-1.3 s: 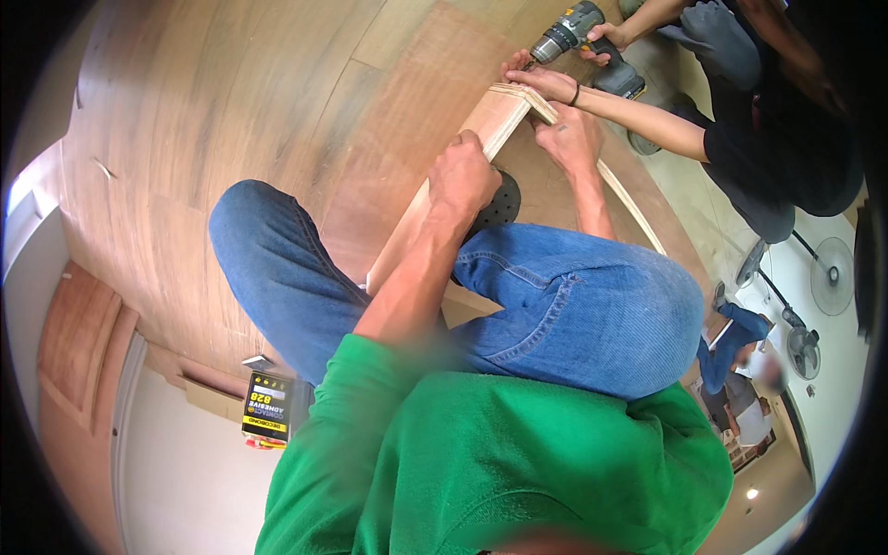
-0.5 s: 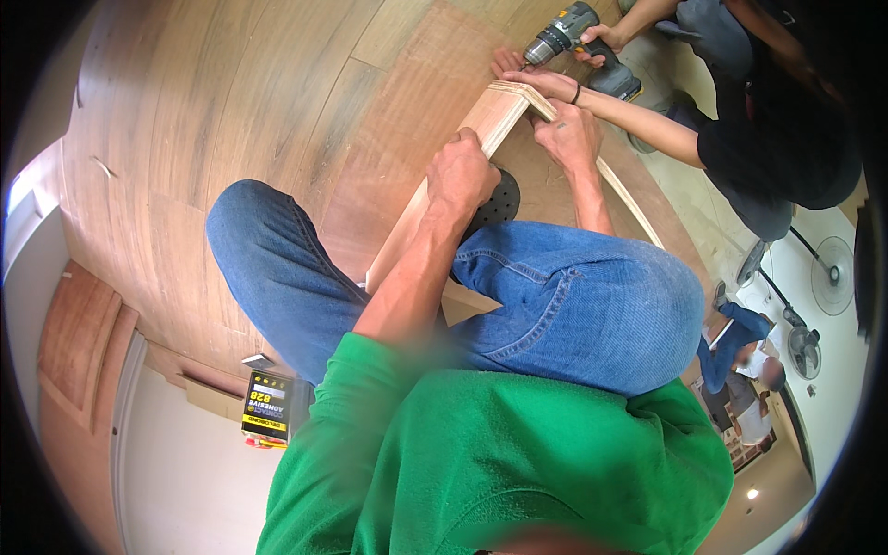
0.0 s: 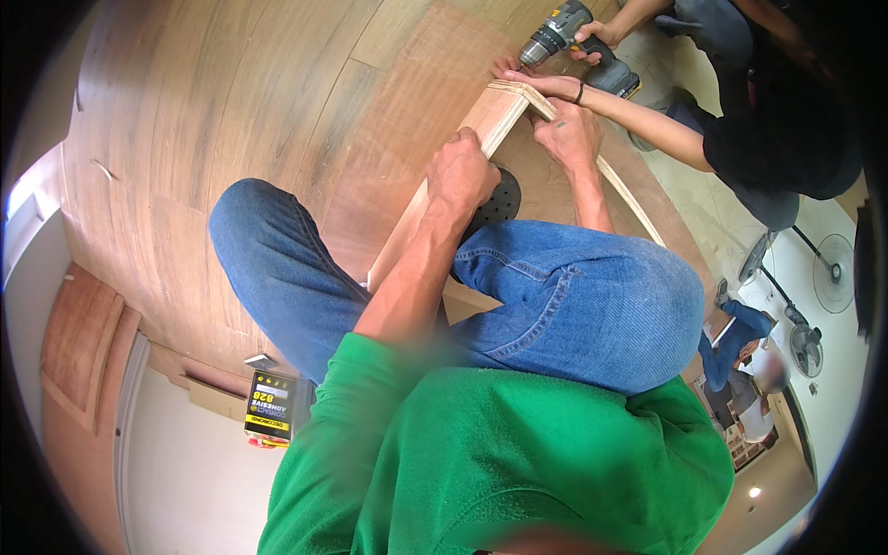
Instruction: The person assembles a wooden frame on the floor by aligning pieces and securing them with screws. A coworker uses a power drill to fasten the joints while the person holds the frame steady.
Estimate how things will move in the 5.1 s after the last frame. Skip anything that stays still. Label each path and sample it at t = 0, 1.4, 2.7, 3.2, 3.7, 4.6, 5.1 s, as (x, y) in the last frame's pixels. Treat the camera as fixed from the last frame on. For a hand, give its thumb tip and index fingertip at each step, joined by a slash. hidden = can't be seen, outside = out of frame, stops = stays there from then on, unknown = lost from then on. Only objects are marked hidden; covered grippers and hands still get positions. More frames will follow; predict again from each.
rectangular plywood box frame: (520, 198) (519, 199) (541, 225) (564, 217) (538, 229) (591, 324) outside
left hand: (478, 168)/(468, 149) (480, 169)/(470, 146) (465, 185)/(453, 145) (500, 163)/(485, 106) (375, 68)/(375, 67) (75, 290)/(91, 272) unknown
right hand: (534, 114)/(537, 104) (534, 116)/(536, 102) (527, 133)/(514, 99) (524, 134)/(521, 104) (523, 141)/(524, 113) (501, 372)/(514, 353) outside

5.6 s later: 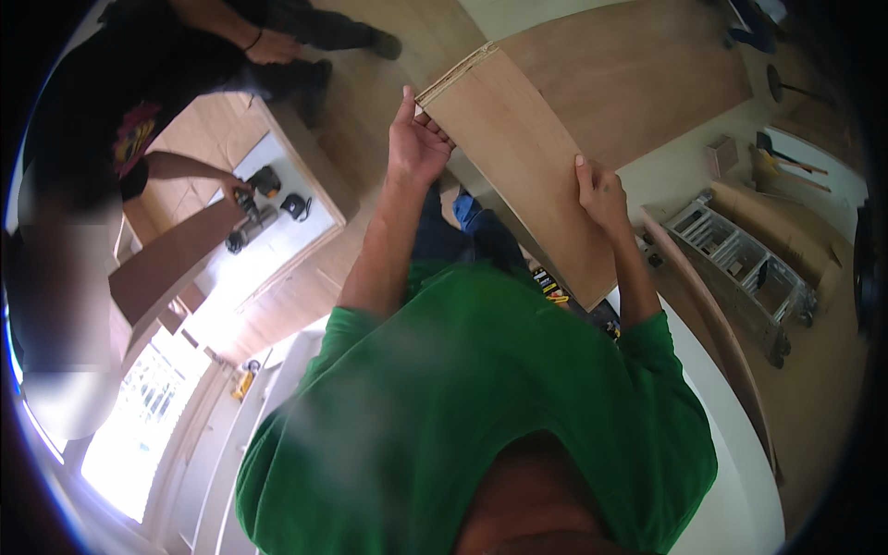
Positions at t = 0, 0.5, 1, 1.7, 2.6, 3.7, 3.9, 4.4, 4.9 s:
rectangular plywood box frame: (516, 173) (511, 181) (505, 174) (476, 190) (370, 245) (221, 401) (209, 409) (163, 365) (174, 332)
left hand: (403, 90)/(448, 95) (398, 136)/(420, 127) (409, 147)/(423, 139) (376, 219)/(407, 207) (276, 367)/(269, 329) (218, 485)/(199, 466) (195, 482)/(181, 468) (148, 438)/(136, 428) (151, 389)/(145, 379)
right hand: (579, 158)/(582, 179) (565, 172)/(579, 185) (565, 171)/(577, 180) (523, 203)/(547, 208) (325, 263)/(377, 249) (171, 466)/(175, 448) (160, 446)/(165, 432) (116, 397)/(124, 388) (132, 343)/(138, 332)

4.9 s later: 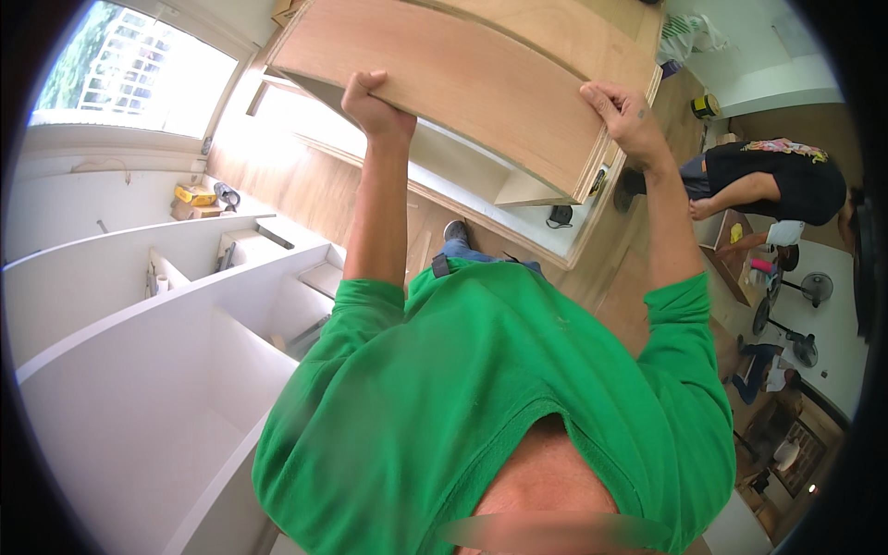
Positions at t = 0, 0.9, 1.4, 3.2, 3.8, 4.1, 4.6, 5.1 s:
left hand: (375, 70)/(381, 52) (428, 166)/(444, 164) (498, 260)/(491, 253) unknown
right hand: (585, 87)/(578, 94) (637, 206)/(633, 208) (565, 353)/(566, 347) (731, 486)/(765, 470) (623, 342)/(618, 333) (635, 364)/(629, 360) (643, 391)/(635, 380) (670, 374)/(661, 369)

